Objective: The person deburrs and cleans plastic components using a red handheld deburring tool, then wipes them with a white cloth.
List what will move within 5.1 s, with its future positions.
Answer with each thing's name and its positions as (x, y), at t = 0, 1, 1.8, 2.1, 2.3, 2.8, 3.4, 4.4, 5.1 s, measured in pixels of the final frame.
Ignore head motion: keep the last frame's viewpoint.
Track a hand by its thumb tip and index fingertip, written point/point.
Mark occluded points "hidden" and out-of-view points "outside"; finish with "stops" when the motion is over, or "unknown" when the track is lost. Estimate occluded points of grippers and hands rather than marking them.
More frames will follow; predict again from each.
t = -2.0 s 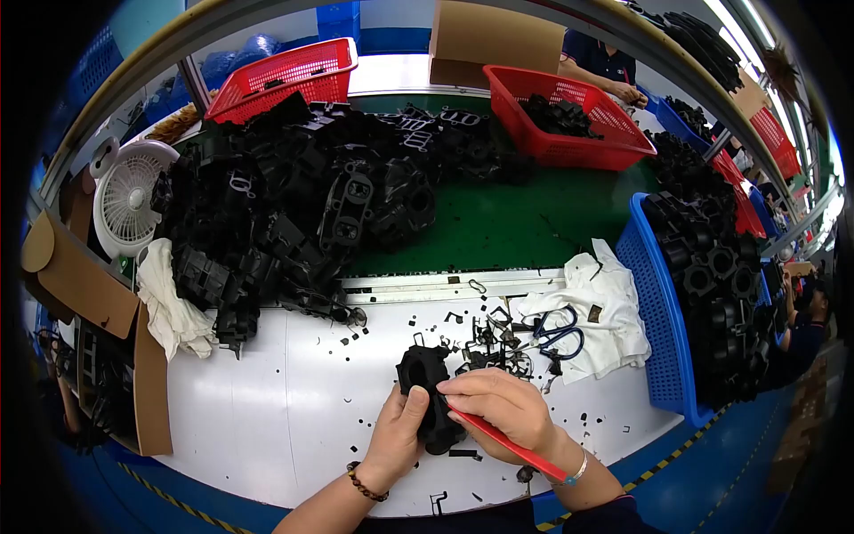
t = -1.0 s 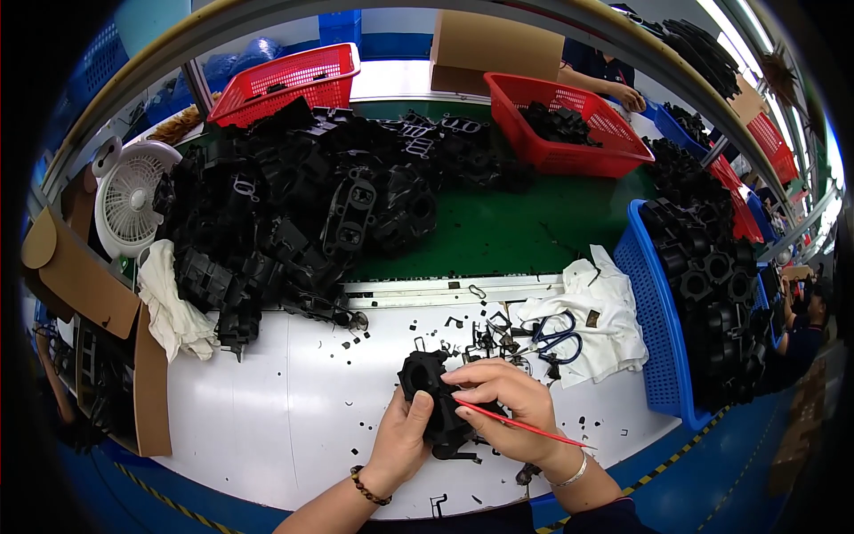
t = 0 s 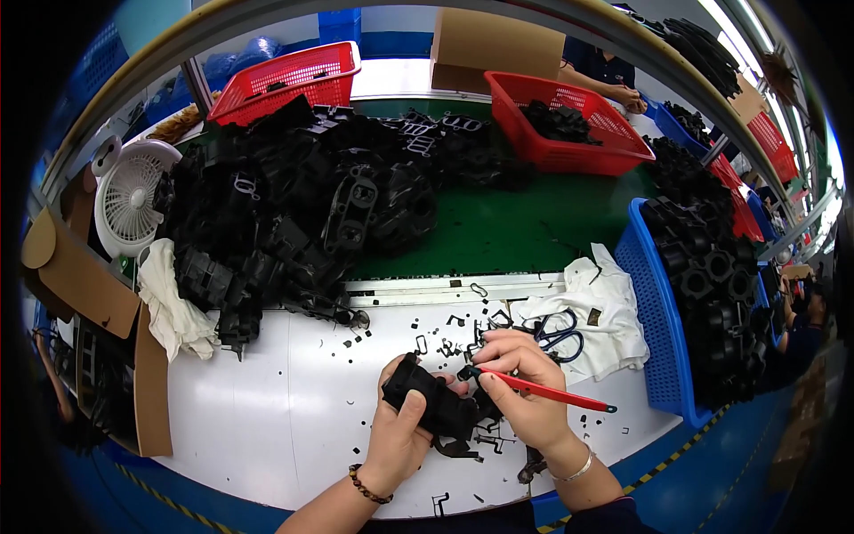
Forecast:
black plastic twin-port housing: (430, 399) (425, 411) (409, 409) (405, 404) (416, 401) (401, 400) (424, 406) stops
red deburring blade tool: (542, 390) (509, 412) (489, 440) (488, 431) (492, 430) (475, 422) (524, 406) (509, 437) (514, 382)
left hand: (417, 391)/(414, 357) (397, 383)/(419, 378) (386, 386)/(387, 360) (389, 393)/(392, 357) (403, 403)/(400, 351) (388, 388)/(418, 377) (415, 379)/(438, 381) (422, 387)/(423, 375) (416, 382)/(424, 377)
right hand: (482, 379)/(489, 377) (446, 409)/(447, 408) (437, 412)/(442, 407) (438, 410)/(443, 408) (441, 410)/(446, 407) (435, 409)/(446, 409) (462, 412)/(458, 408) (450, 424)/(453, 417) (458, 393)/(458, 392)

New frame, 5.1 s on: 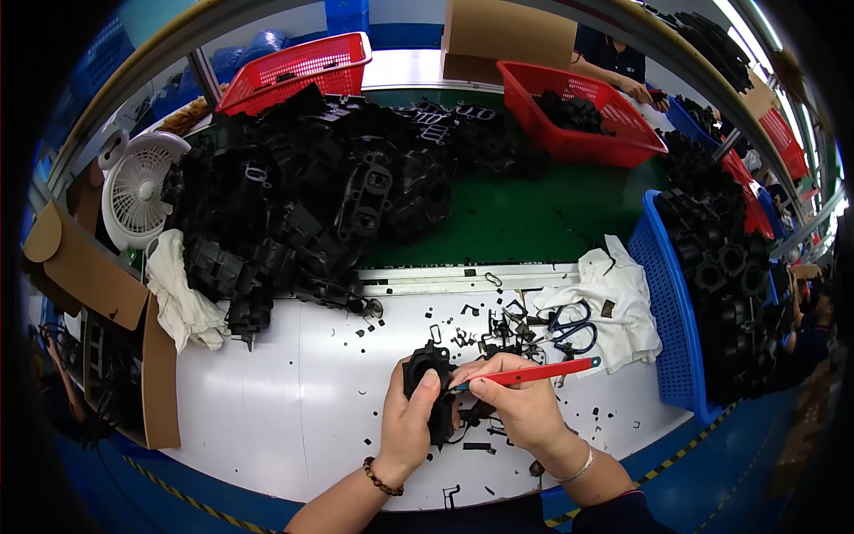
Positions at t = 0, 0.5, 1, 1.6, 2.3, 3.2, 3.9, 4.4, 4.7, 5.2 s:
black plastic twin-port housing: (434, 394) (439, 396) (437, 395) (433, 398) (433, 397) (450, 408) (468, 393) (457, 423) (459, 425) (463, 419)
red deburring blade tool: (528, 374) (526, 366) (592, 354) (564, 377) (531, 406) (516, 421) (547, 398) (531, 415) (535, 412) (520, 392)
left hand: (429, 373)/(437, 367) (435, 374)/(446, 366) (427, 368)/(451, 367) (418, 371)/(452, 366) (438, 383)/(434, 356) (432, 369)/(476, 384) (454, 387)/(447, 362) (451, 418)/(463, 398) (448, 410)/(481, 367) (450, 403)/(477, 375)
right hand: (472, 384)/(472, 383) (489, 378)/(484, 383) (570, 370)/(565, 367) (502, 371)/(506, 369) (465, 399)/(476, 401) (476, 397)/(461, 383) (504, 354)/(511, 349) (476, 371)/(478, 394) (500, 363)/(484, 396) (483, 344)/(479, 360)

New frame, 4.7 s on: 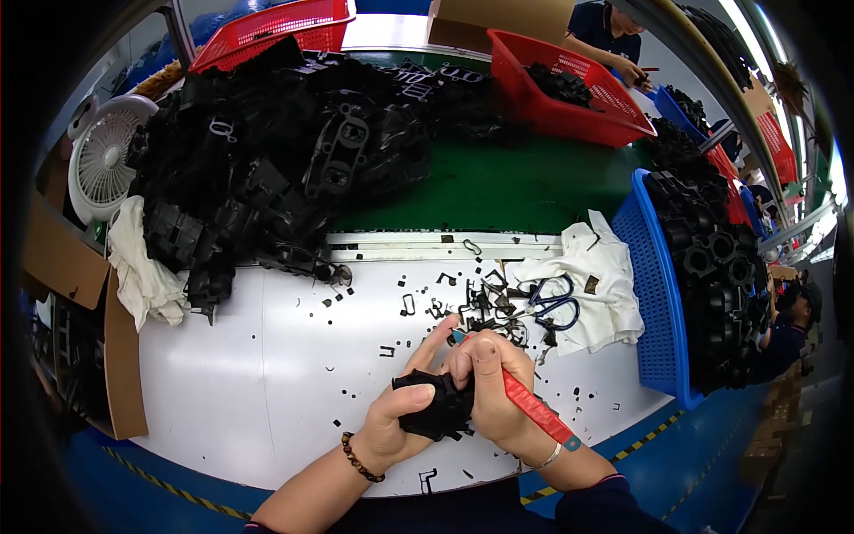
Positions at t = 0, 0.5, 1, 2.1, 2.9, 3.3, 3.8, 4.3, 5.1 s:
black plastic twin-port housing: (435, 406) (439, 399) (414, 392) (428, 395) (427, 395) (425, 394) (421, 392) (424, 392) (430, 394)
red deburring blade tool: (518, 392) (501, 369) (482, 321) stops
blue-handled scissors: (546, 304) (546, 304) (547, 306) (510, 393) (504, 389) (500, 387) (492, 385) (505, 356) (539, 296)
left hand: (424, 390)/(458, 342) (425, 381)/(453, 350) (392, 357)/(414, 357) (413, 359)/(424, 360) (411, 357)/(425, 360) unknown
right hand: (480, 339)/(462, 374) (461, 317)/(456, 334) (569, 304)/(556, 288) (537, 396)/(517, 367) (535, 395)/(528, 382) (530, 393)/(515, 367) (524, 389)/(502, 365) (508, 370)/(497, 343) (450, 392)/(447, 384)

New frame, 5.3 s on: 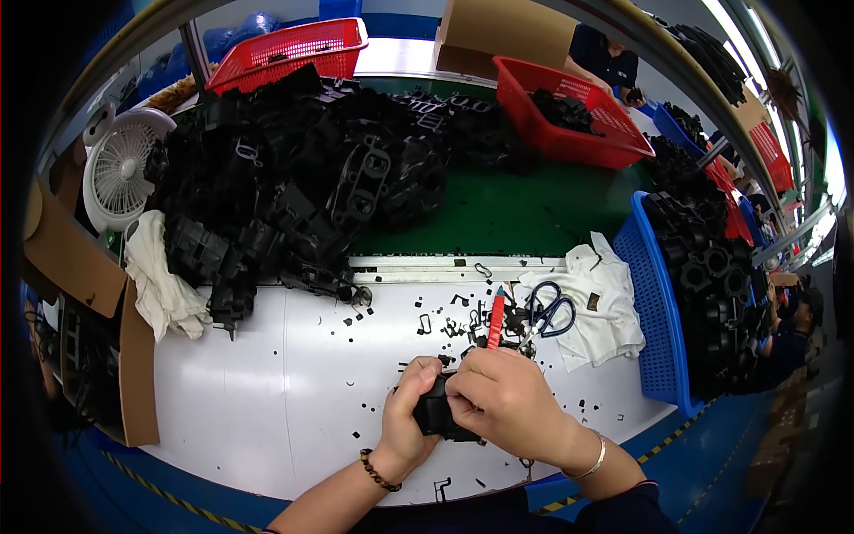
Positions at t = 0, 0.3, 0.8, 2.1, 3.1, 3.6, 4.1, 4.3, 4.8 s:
black plastic twin-port housing: (444, 407) (441, 401) (433, 394) (402, 353) (410, 362) (416, 373) hidden hidden hidden
left hand: (421, 370)/(439, 376) (421, 368)/(439, 375) (407, 365)/(429, 369) (419, 375)/(353, 334) (436, 374)/(402, 340) (427, 387)/(387, 341) (358, 374)/(406, 339) (352, 351)/(417, 337) (369, 381)/(409, 343)
right hand: (461, 395)/(457, 390) (534, 347)/(555, 356) (519, 317)/(519, 301) (447, 398)/(462, 352) (466, 359)/(471, 361) (464, 359)/(460, 338) (457, 349)/(470, 355) (470, 345)/(475, 343) (433, 343)/(449, 347)

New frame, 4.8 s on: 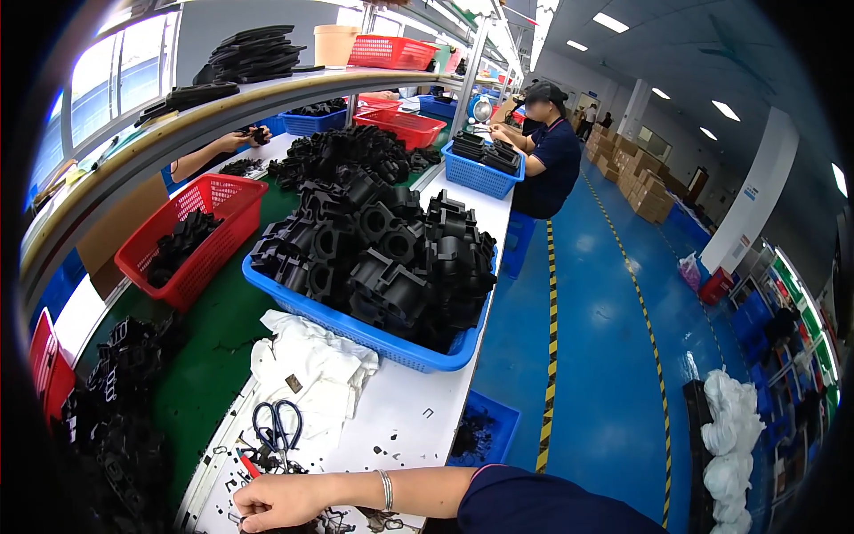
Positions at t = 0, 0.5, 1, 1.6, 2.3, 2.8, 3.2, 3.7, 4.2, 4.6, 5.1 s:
red deburring blade tool: (255, 474) (255, 474) (255, 474) (272, 485) (259, 483) (273, 489) (241, 457) (275, 500) (282, 497) (285, 497) (260, 494)
left hand: outside outside outside outside/(241, 532) outside/(254, 522) outside/(264, 525) outside/(261, 525) outside/(248, 533) stops
right hand: (247, 529)/(261, 517) outside/(278, 525) outside (279, 484)/(266, 459) (259, 488)/(258, 480) (271, 507)/(281, 508) (253, 475)/(233, 452) (264, 513)/(264, 507) (265, 520)/(259, 517) (266, 520)/(260, 516) (257, 501)/(260, 517)

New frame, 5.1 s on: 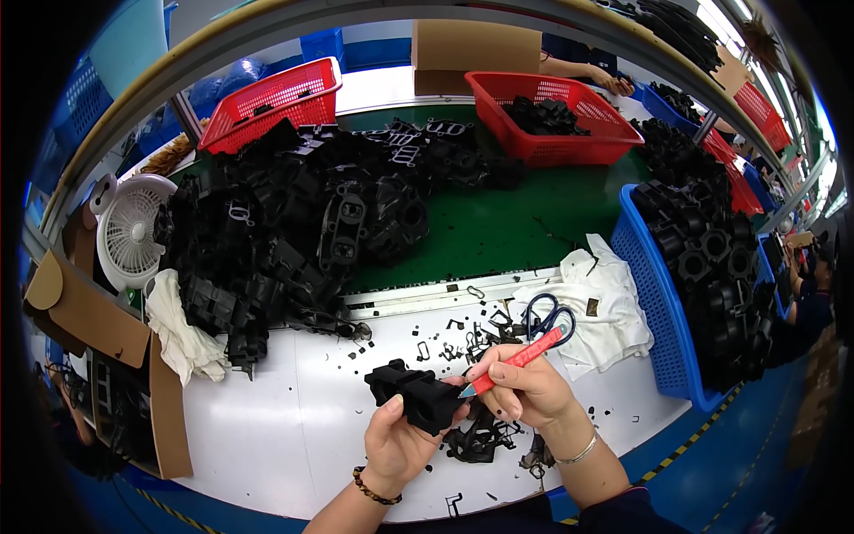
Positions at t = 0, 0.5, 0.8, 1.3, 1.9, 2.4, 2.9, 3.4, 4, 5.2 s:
black plastic twin-port housing: (415, 395) (413, 395) (406, 392) (415, 394) (415, 392) (435, 409) (426, 395) (442, 383) (452, 389) (427, 385)
red deburring blade tool: (514, 363) (536, 360) (549, 363) (528, 401) (515, 438) (564, 384) (524, 399) (510, 399) (525, 388) (530, 380)
left hand: (393, 399)/(440, 376) (386, 396)/(433, 375) (383, 392)/(427, 371) (392, 392)/(436, 376) (401, 390)/(439, 376) (417, 404)/(460, 397) (419, 405)/(441, 373) (419, 406)/(431, 365) (380, 383)/(430, 366) (414, 412)/(439, 361)
right hand: (492, 364)/(471, 376) (492, 363)/(486, 369) (490, 369)/(488, 364) (465, 416)/(466, 402) (454, 407)/(462, 399) (515, 346)/(526, 340) (488, 369)/(479, 341) (469, 378)/(465, 363) (482, 364)/(475, 360) (474, 371)/(471, 370)

